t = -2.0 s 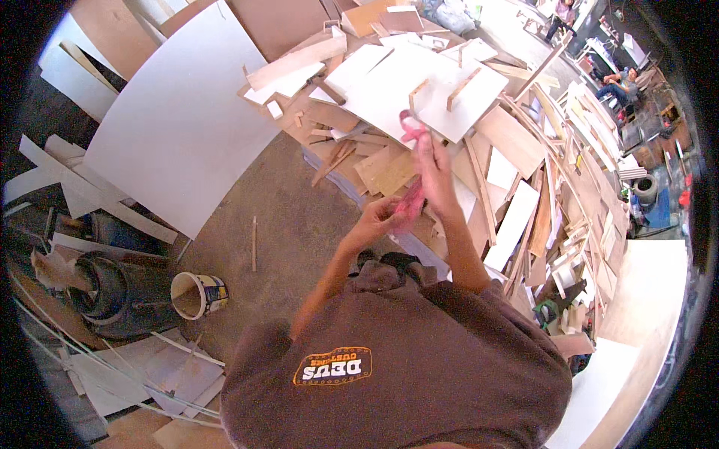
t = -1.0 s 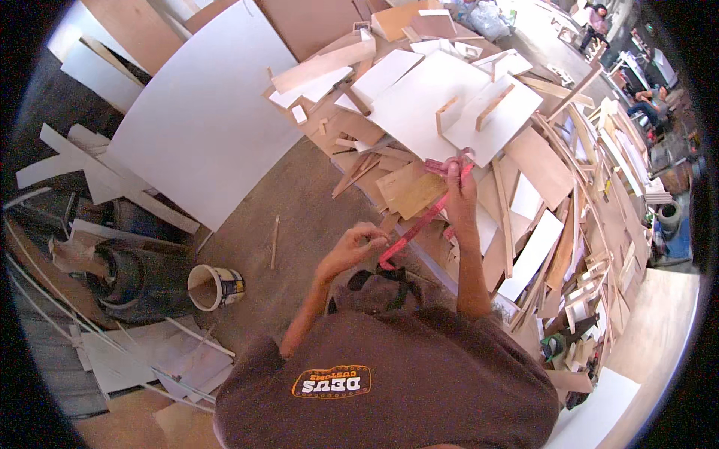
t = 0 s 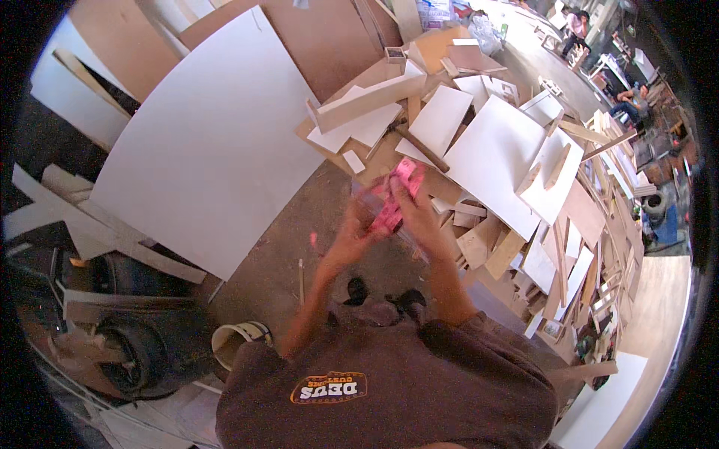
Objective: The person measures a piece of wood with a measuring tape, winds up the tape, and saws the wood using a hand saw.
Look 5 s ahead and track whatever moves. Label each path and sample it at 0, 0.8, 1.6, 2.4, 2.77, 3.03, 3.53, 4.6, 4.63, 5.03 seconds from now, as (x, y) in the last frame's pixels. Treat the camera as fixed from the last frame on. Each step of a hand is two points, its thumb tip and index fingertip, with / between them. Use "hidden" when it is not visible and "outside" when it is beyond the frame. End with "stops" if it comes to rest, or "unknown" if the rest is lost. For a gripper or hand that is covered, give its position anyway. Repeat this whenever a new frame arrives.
pink measuring tape: (398, 193) (400, 116) (379, 127) (395, 137) (393, 140) (399, 145) (399, 145) (389, 138) stops
long plywood shelf assembly: (368, 102) (368, 102) (368, 102) (368, 102) (368, 102) (371, 103) (376, 110) (399, 103) stops
left hand: (386, 221)/(383, 204) (372, 115)/(360, 103) (374, 103)/(379, 110) (379, 121)/(383, 126) (357, 119)/(359, 115) (328, 117)/(330, 110) (312, 129)/(320, 125) (350, 137)/(356, 134) (351, 136)/(357, 132) (364, 141)/(370, 137)
right hand: (395, 180)/(390, 177) (393, 107)/(389, 110) (366, 121)/(371, 129) (399, 145)/(408, 137) (392, 149)/(408, 140) (370, 129)/(386, 123) (350, 130)/(370, 133) (408, 139)/(420, 136) (412, 145)/(424, 140) (418, 168)/(422, 160)

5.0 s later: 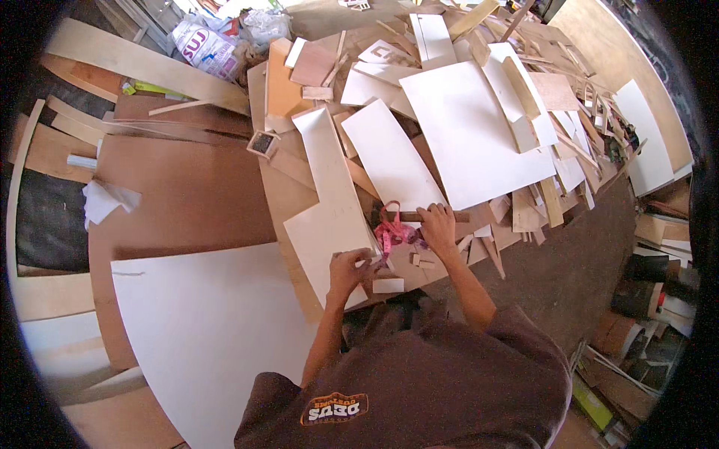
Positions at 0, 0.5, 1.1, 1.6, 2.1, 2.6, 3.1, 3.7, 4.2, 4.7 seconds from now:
wooden-handled hammer: (418, 217) (409, 192) (393, 235) (403, 247) (403, 247) hidden hidden hidden hidden hidden
left hand: (368, 261)/(365, 250) (372, 265)/(366, 249) (396, 322)/(385, 309) (513, 275)/(508, 271) (604, 248)/(601, 246) (640, 204)/(637, 204) (646, 195)/(644, 194) (641, 170)/(639, 170) (636, 137)/(634, 139) (629, 111)/(628, 114)
right hand: (425, 219)/(420, 209) (424, 214)/(429, 202) (405, 249)/(405, 231) (517, 262)/(520, 251) (593, 258)/(592, 253) (620, 222)/(619, 218) (639, 210)/(638, 208) (641, 180)/(640, 181) (635, 146)/(635, 147) (623, 102)/(622, 102)

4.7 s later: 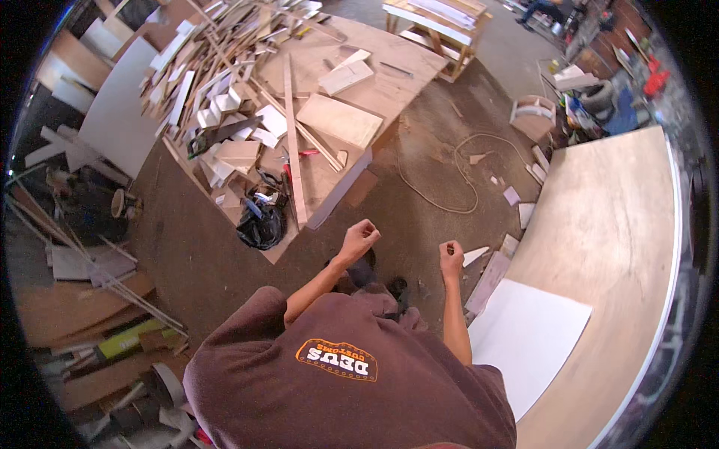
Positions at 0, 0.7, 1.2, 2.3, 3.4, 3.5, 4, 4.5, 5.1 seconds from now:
green-handled hand saw: (221, 134) (221, 134) (221, 134) (219, 134) (350, 76) (376, 77) (408, 81) (386, 34) (372, 34)
left hand: (379, 232)/(376, 234) (306, 151)/(305, 151) (259, 171)/(261, 171) (244, 160)/(242, 161) (341, 105)/(338, 103) (362, 103)/(359, 100) (380, 90)/(379, 86) (354, 92)/(330, 95) (335, 95)/(328, 104)
right hand: (442, 243)/(444, 246) (345, 150)/(348, 152) (255, 138)/(251, 133) (249, 137)/(248, 121) (376, 58)/(384, 34) (394, 58)/(401, 34) (431, 75)/(430, 72) (402, 46)/(405, 50) (391, 45)/(394, 50)

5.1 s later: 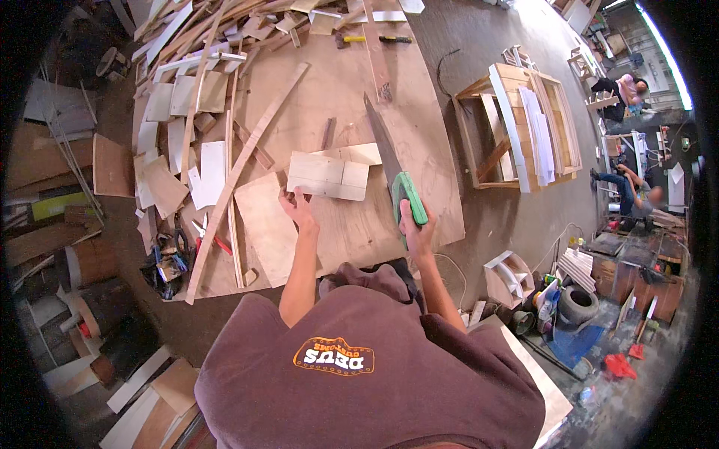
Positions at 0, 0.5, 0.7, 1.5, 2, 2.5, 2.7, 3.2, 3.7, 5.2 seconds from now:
green-handled hand saw: (394, 172) (461, 172) (498, 180) (515, 178) (514, 177) (511, 177) (507, 175) stops
pencil-marked rectangular plywood piece: (328, 176) (402, 188) (431, 195) (452, 184) (450, 180) stops
left hand: (299, 187)/(288, 186) (372, 167)/(366, 158) (411, 167)/(407, 157) (426, 170)/(419, 158) (432, 185)/(428, 169) (445, 177)/(441, 161) (445, 175)/(441, 160) (439, 182)/(441, 167) stops
right hand: (405, 204)/(404, 208) (456, 195)/(455, 204) (482, 196)/(481, 207) (495, 197)/(494, 204) (493, 196)/(491, 204) (489, 195)/(488, 200) (486, 193)/(485, 200) (481, 195)/(480, 203) (479, 199)/(479, 203) (478, 193)/(479, 200)

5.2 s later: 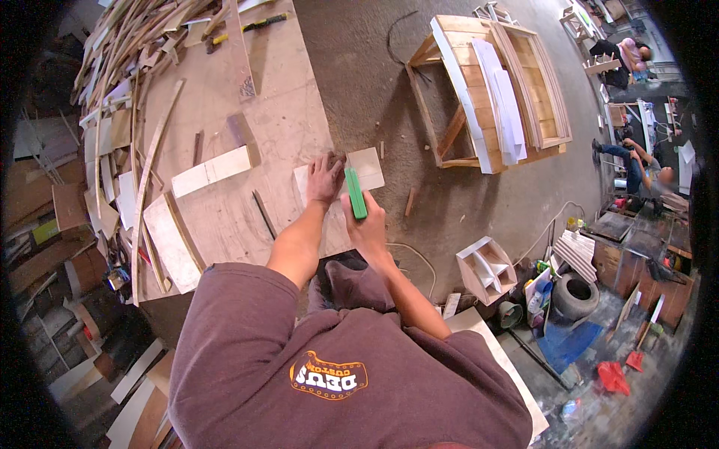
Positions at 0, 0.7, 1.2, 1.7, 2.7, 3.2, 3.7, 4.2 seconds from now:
green-handled hand saw: (352, 177) (359, 168) (365, 186) (367, 197) (363, 183) (361, 178) (360, 188) (356, 184)
right hand: (344, 197)/(354, 204) (355, 189)/(361, 197) (365, 211)/(372, 217) (366, 224)/(375, 231) (361, 207)/(369, 217) (359, 203)/(366, 213) (354, 213)/(364, 216) (349, 206)/(359, 210)

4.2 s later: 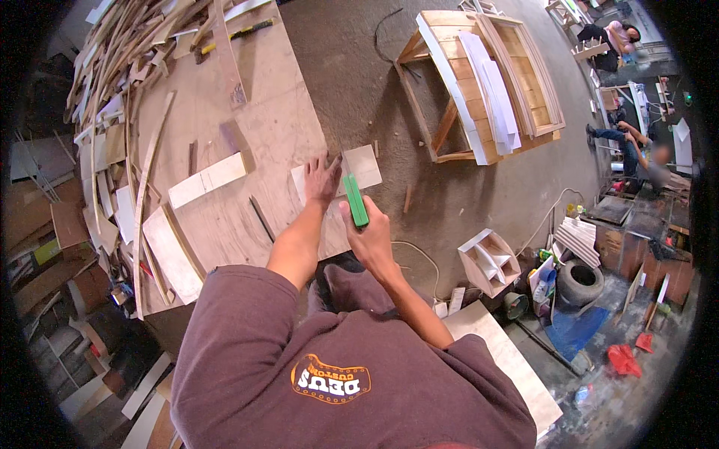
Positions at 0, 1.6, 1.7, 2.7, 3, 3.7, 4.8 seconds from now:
green-handled hand saw: (351, 182) (350, 154) (350, 152) (370, 175) (368, 184) (364, 179) (342, 142)
left hand: (337, 170)/(340, 154) (333, 168)/(330, 153) (334, 168)/(330, 153) (332, 162)/(328, 146) stops
right hand: (345, 204)/(356, 207) (349, 165)/(361, 173) (350, 163)/(361, 171) (374, 201)/(387, 212) (372, 211)/(383, 218) (367, 203)/(379, 212) (344, 159)/(351, 166)

